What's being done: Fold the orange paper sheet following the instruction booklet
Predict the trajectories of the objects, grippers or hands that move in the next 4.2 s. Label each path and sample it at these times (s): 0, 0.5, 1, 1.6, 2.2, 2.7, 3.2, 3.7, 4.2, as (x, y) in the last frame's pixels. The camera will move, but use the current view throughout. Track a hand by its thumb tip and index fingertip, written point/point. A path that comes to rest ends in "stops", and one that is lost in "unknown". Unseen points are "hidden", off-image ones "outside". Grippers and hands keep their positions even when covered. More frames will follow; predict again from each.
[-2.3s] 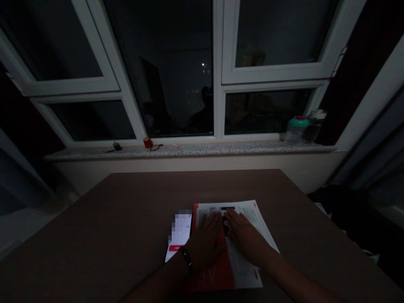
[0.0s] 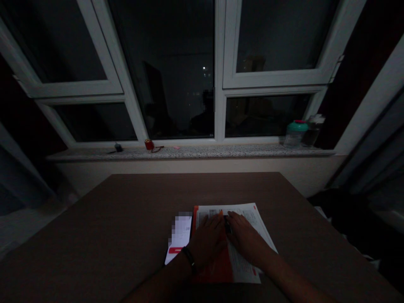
orange paper sheet with printed back: (218, 257) (219, 257) (219, 256) (218, 248) (216, 244) (212, 240) (218, 242) (221, 240) (222, 238)
white printed paper strip: hidden hidden hidden (243, 244) (239, 239) (237, 237) (241, 236) (246, 233) (287, 229)
right hand: (232, 234)/(226, 218) (231, 234)/(225, 217) (232, 233)/(228, 216) (229, 232)/(227, 216) (232, 229)/(229, 214) (234, 229)/(231, 213) (242, 225)/(235, 217) (244, 217)/(239, 217) (242, 223)/(236, 219)

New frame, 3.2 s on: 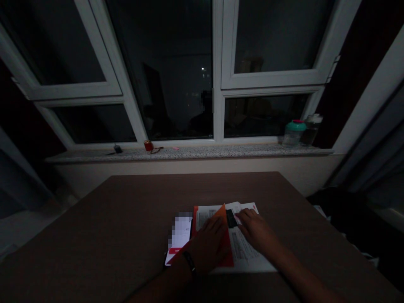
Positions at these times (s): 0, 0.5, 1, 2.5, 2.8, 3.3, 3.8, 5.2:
orange paper sheet with printed back: (218, 242) (221, 240) (223, 238) (223, 230) stops
white printed paper strip: (241, 236) (246, 233) (286, 228) hidden hidden hidden hidden hidden
left hand: (229, 250)/(229, 226) (228, 250)/(230, 227) (228, 253)/(230, 226) (229, 249)/(233, 236) (229, 256)/(231, 233) (227, 240)/(229, 238) (223, 230)/(223, 235) (220, 239)/(224, 224)
right hand: (242, 225)/(235, 217) (244, 217)/(239, 217) (242, 222)/(236, 218) (244, 219)/(239, 219) (246, 219)/(240, 219) (249, 220)/(244, 215) (249, 215)/(243, 213) (234, 235)/(227, 231)

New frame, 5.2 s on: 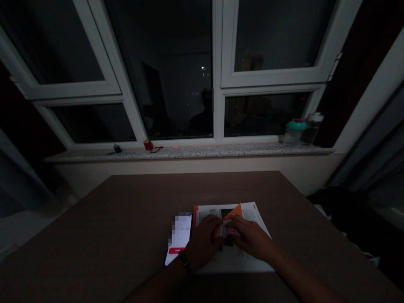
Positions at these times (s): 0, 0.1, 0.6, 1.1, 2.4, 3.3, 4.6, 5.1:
orange paper sheet with printed back: (224, 227) (224, 227) (224, 227) (221, 227) (212, 233) (214, 234) (221, 226) (223, 227)
left hand: (220, 239)/(224, 224) (218, 235)/(221, 220) (221, 238)/(227, 232) (216, 234)/(219, 217) (215, 233)/(214, 226) (218, 238)/(219, 229) (219, 236)/(226, 218) (221, 244)/(228, 230)
right hand: (234, 235)/(228, 231) (235, 236)/(227, 230) (236, 237)/(221, 220) (236, 237)/(226, 232) (251, 217)/(248, 218) (244, 219)/(240, 214) (236, 229)/(228, 217) (241, 220)/(235, 216)

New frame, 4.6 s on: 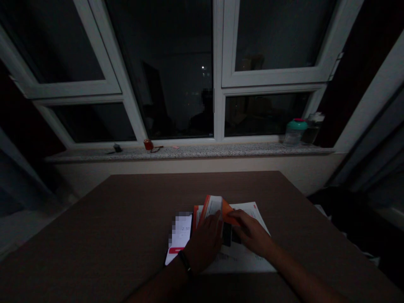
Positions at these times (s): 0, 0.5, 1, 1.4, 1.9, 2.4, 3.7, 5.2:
left hand: (219, 236)/(226, 218) (221, 243)/(228, 230) (220, 239)/(222, 236) (219, 239)/(226, 229) (222, 249)/(235, 238) (223, 247)/(232, 228) (223, 238)/(228, 225) (218, 234)/(229, 224)
right hand: (236, 229)/(228, 217) (241, 219)/(236, 216) (246, 215)/(244, 217) (235, 223)/(230, 223) (239, 226)/(231, 226) (233, 226)/(228, 226) (232, 237)/(225, 238) (233, 243)/(226, 247)

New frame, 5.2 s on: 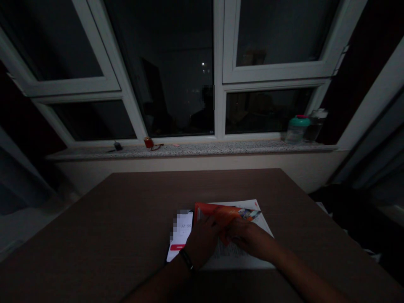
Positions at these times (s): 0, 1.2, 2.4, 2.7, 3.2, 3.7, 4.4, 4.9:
left hand: (218, 231)/(230, 222) (227, 241)/(229, 223) (229, 240)/(227, 222) (229, 240)/(228, 222) (226, 239)/(228, 220) (227, 240)/(228, 221) (229, 240)/(229, 227) (230, 241)/(231, 227)
right hand: (234, 240)/(227, 244) (233, 240)/(227, 242) (230, 234)/(223, 224) (230, 237)/(223, 225) (231, 236)/(223, 227) (230, 237)/(223, 226) (227, 229)/(222, 218) (226, 231)/(221, 216)

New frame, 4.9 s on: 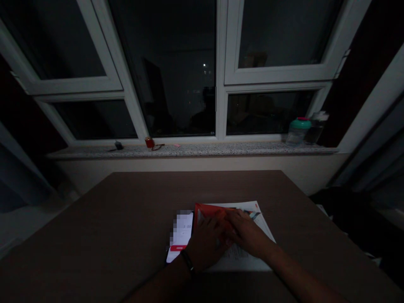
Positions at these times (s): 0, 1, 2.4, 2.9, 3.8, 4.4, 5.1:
left hand: (230, 243)/(231, 229) (232, 247)/(232, 233) (231, 248)/(229, 233) (226, 244)/(230, 234) (225, 245)/(231, 232) (228, 247)/(221, 220) (227, 244)/(228, 224)
right hand: (227, 232)/(222, 217) (228, 232)/(223, 216) (230, 235)/(228, 214) (230, 233)/(226, 214) (234, 228)/(235, 218) (231, 229)/(230, 221) (227, 236)/(222, 218)

